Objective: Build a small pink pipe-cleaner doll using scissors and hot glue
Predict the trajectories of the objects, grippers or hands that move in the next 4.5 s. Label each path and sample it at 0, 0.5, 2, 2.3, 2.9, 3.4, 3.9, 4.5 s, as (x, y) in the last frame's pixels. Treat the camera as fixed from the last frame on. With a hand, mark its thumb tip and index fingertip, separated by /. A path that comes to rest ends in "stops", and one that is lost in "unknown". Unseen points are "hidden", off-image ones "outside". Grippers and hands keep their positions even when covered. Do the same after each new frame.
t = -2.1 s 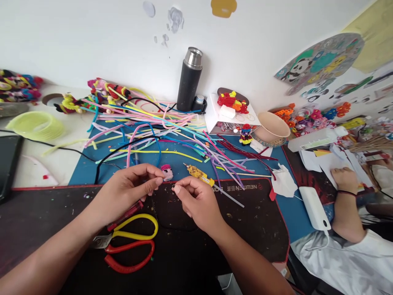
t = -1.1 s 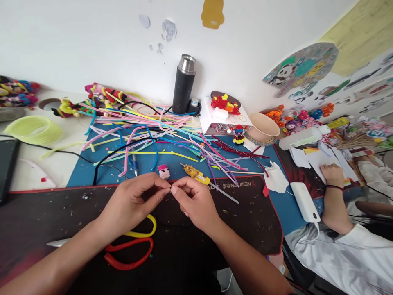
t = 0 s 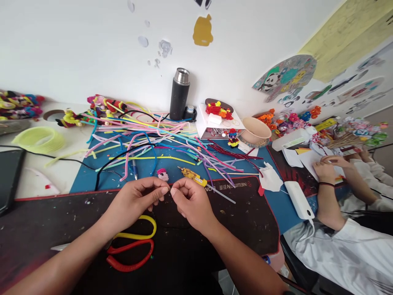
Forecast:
yellow hot glue gun: (193, 176) (193, 176) (193, 176) (193, 176) (193, 176) (196, 181) (199, 180) (214, 170)
left hand: (173, 187)/(169, 192) (171, 188)/(169, 186) (174, 194)/(169, 194) (173, 193)/(167, 196) (181, 204)/(172, 206) (192, 211)/(189, 214) (194, 221)/(196, 227) (164, 195)/(162, 200)
right hand: (169, 189)/(174, 194) (171, 186)/(175, 192) (168, 190)/(174, 194) (167, 190)/(173, 195) (208, 192)/(203, 197) (195, 189)/(195, 202) (200, 187)/(196, 195) (216, 181)/(204, 189)

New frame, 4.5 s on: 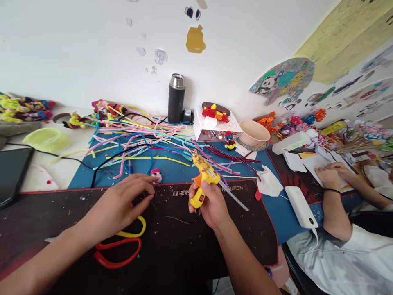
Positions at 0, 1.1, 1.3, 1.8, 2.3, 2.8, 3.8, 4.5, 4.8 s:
yellow hot glue gun: (204, 171) (175, 172) stops
left hand: (152, 193)/(151, 199) (146, 199)/(151, 201) stops
right hand: (204, 182)/(194, 190) (174, 184)/(171, 192) (174, 186)/(177, 201) (174, 189)/(180, 205) stops

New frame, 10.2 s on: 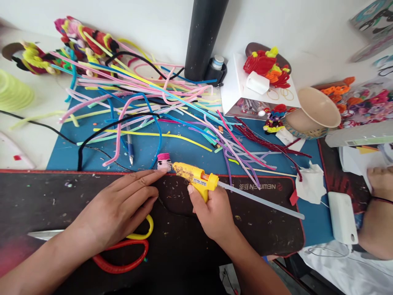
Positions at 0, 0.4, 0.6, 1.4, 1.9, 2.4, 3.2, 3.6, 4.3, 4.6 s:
yellow hot glue gun: (198, 177) (198, 177) (198, 177) (198, 177) (198, 177) (198, 177) (199, 177) (198, 177) (201, 180) (215, 173)
right hand: (189, 187)/(195, 205) (189, 187)/(195, 206) (189, 187)/(195, 206) (189, 187)/(195, 206) (188, 187)/(196, 206) (188, 186)/(196, 205) (189, 187)/(196, 206) (189, 186)/(196, 205) (190, 188)/(195, 207) (209, 180)/(197, 186)

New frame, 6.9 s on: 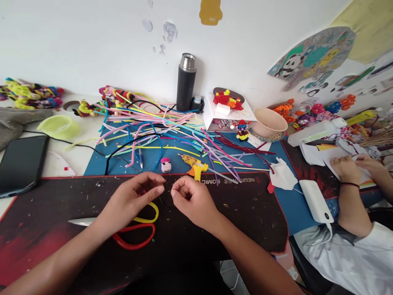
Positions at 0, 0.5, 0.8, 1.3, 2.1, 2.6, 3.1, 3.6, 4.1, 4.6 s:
pink pipe-cleaner doll head: (166, 165) (167, 165) (168, 169) stops
left hand: (167, 186)/(165, 185) (168, 168)/(168, 157) (168, 173)/(169, 163) (168, 174)/(168, 163) (168, 175)/(170, 164) (168, 176)/(171, 165) (167, 176)/(171, 165) (168, 176)/(171, 165) (168, 177)/(171, 166) (169, 176)/(168, 164)
right hand: (172, 194)/(174, 195) (173, 192)/(177, 193) (171, 177)/(176, 181) (168, 170)/(173, 175) (172, 170)/(177, 176) (171, 170)/(175, 176) (170, 171)/(176, 177) (170, 171)/(176, 177) (170, 171)/(176, 178) (174, 169)/(179, 176)

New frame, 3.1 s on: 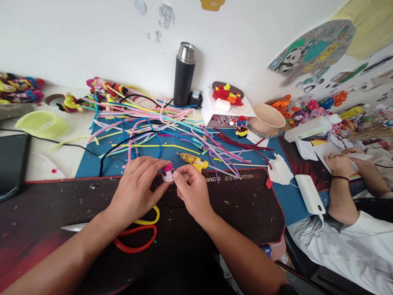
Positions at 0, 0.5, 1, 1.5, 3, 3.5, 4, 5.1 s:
pink pipe-cleaner doll head: (168, 172) (167, 172) (168, 173) (166, 171) (166, 170) (166, 169) (166, 155) (166, 153)
left hand: (168, 176)/(172, 165) (168, 177)/(172, 165) (168, 177)/(172, 165) (169, 176)/(167, 163) (169, 176)/(168, 163) (168, 175)/(168, 160) (167, 160)/(169, 145) (169, 160)/(167, 144)
right hand: (171, 171)/(176, 177) (171, 171)/(176, 177) (171, 171)/(177, 178) (175, 169)/(180, 176) (176, 172)/(168, 174) (179, 169)/(174, 168) (173, 161)/(171, 148) (170, 163)/(164, 142)

